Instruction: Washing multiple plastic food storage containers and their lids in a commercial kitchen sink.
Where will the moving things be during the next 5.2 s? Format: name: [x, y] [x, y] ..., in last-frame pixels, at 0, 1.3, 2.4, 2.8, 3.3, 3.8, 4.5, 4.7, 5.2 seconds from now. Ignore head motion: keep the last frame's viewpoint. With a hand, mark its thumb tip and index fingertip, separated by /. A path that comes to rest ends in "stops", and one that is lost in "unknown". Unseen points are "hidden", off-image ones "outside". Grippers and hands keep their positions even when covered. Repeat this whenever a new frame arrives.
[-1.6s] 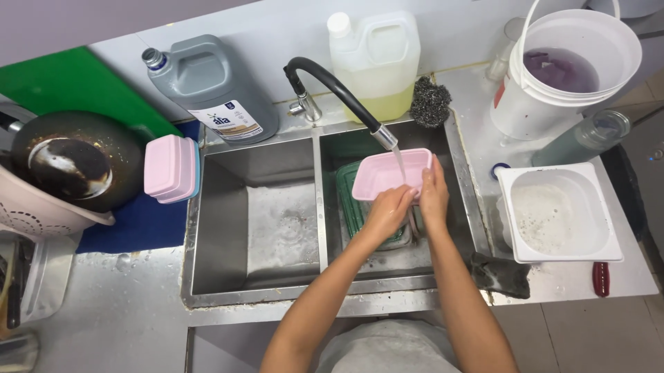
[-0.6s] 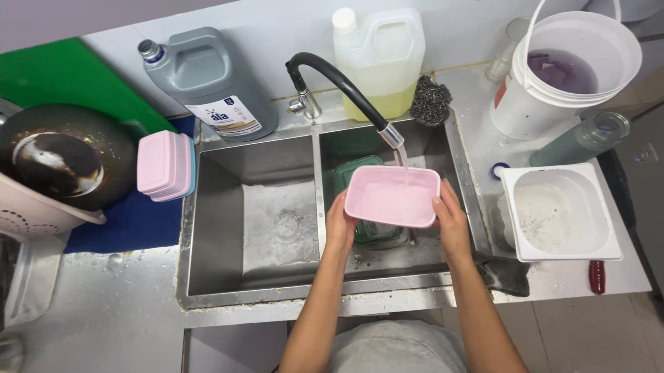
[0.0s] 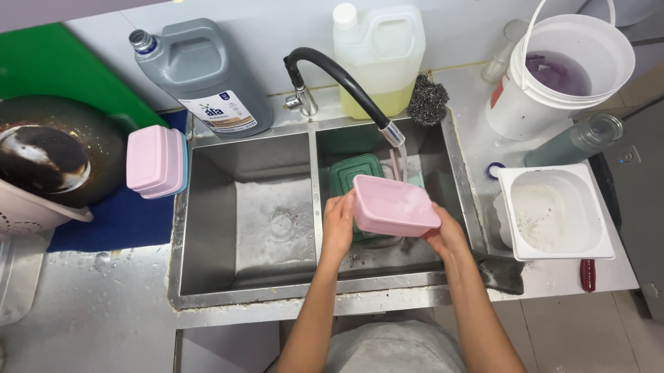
large pink plastic container: [394, 206] [406, 188] [391, 179] [389, 197] [373, 180] [391, 191] [272, 161] [250, 203] [244, 199]
left hand: [349, 198]/[354, 190] [370, 194]/[372, 182] [354, 191]/[352, 180] [359, 190]/[352, 180] [337, 209]/[338, 191] [353, 215]/[363, 210] [256, 230]/[272, 209] [238, 230]/[253, 209] [243, 216]/[263, 203]
right hand: [435, 204]/[422, 203] [439, 184]/[442, 167] [425, 177]/[429, 155] [426, 194]/[421, 194] [422, 180]/[413, 179] [431, 190]/[430, 166] [317, 188]/[305, 181] [279, 215]/[269, 210] [262, 215]/[260, 206]

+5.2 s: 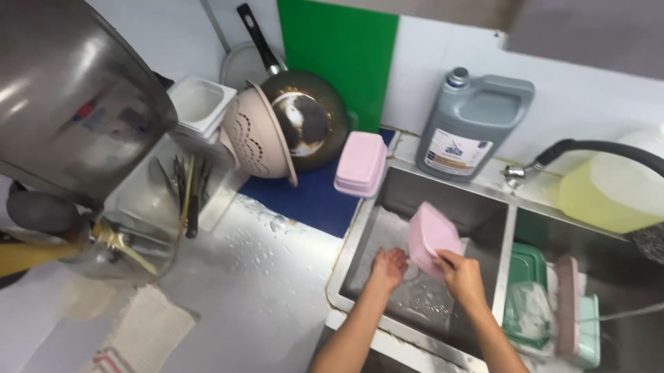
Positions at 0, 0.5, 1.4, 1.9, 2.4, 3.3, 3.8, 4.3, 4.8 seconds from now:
large pink plastic container: [434, 239] [377, 194] [365, 157] stops
small pink plastic container: hidden hidden hidden hidden hidden [610, 321] [586, 330] [592, 329] [628, 360]
mint green plastic container: [588, 329] [588, 329] [588, 329] [588, 329] [568, 324] [629, 331] [525, 333] outside outside
left hand: [381, 243]/[402, 242] [348, 213]/[347, 204] [345, 174]/[329, 192] [436, 275]/[429, 265] [595, 279]/[601, 277] [543, 293]/[521, 275] [486, 306]/[478, 290] [575, 312]/[568, 298] [605, 370]/[628, 346]
right hand: [432, 260]/[433, 251] [395, 155]/[400, 153] [389, 176]/[390, 164] [599, 319]/[588, 315] [565, 302]/[565, 304] [597, 354]/[595, 346] [597, 365]/[595, 361] outside outside

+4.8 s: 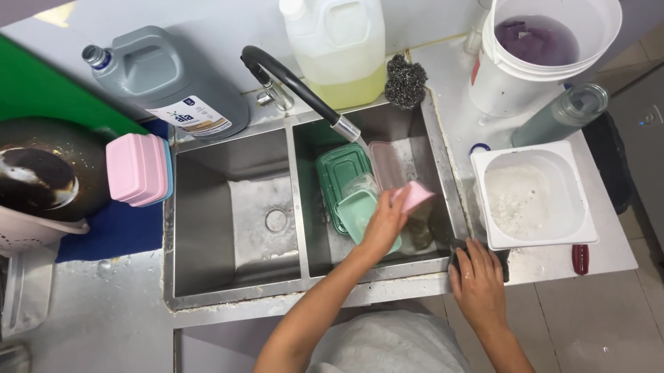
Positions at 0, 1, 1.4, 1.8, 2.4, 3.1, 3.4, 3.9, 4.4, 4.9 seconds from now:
small pink plastic container: [413, 197] [378, 201] [362, 194] [356, 198] [361, 194] [353, 197] [342, 189] [329, 165] [335, 165] [336, 159]
dark scouring sponge: [481, 262] [449, 257] [378, 198] [341, 198] [341, 205] [339, 213] [348, 197] [351, 186] [426, 181] [535, 185]
left hand: [404, 215]/[407, 187] [364, 211]/[356, 199] [355, 214]/[344, 184] [343, 218]/[330, 192] [323, 199]/[334, 196] [324, 199]/[330, 197] [335, 205]/[335, 196] [356, 221]/[353, 218] [325, 166]/[330, 165] [352, 172]/[353, 169]
right hand: [452, 267]/[460, 250] [445, 268]/[444, 247] [382, 199]/[388, 193] [337, 208]/[339, 190] [340, 210]/[340, 206] [346, 223]/[344, 225] [359, 175]/[346, 178] [354, 187]/[352, 171] [427, 195]/[442, 169] [510, 198]/[513, 180]

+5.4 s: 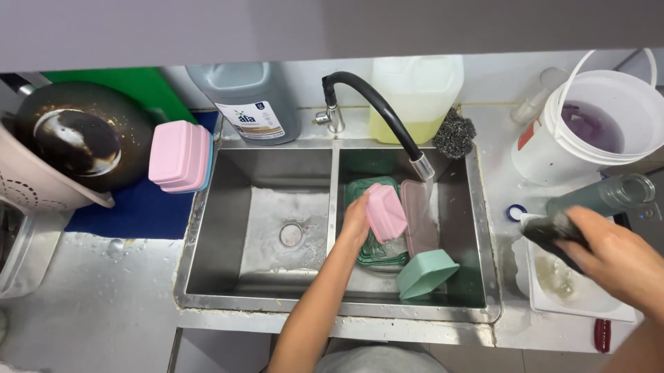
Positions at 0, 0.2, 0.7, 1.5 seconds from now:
small pink plastic container: [386, 212] [390, 214] [367, 215] [367, 215]
dark scouring sponge: [553, 235] [408, 202] [395, 250] [402, 245]
left hand: [365, 190]/[375, 188] [373, 192]/[384, 187] [346, 191]/[359, 193] [340, 223]/[349, 214]
right hand: [557, 244]/[563, 229] [428, 214]/[405, 190] [400, 264]/[392, 260] [409, 246]/[408, 234]

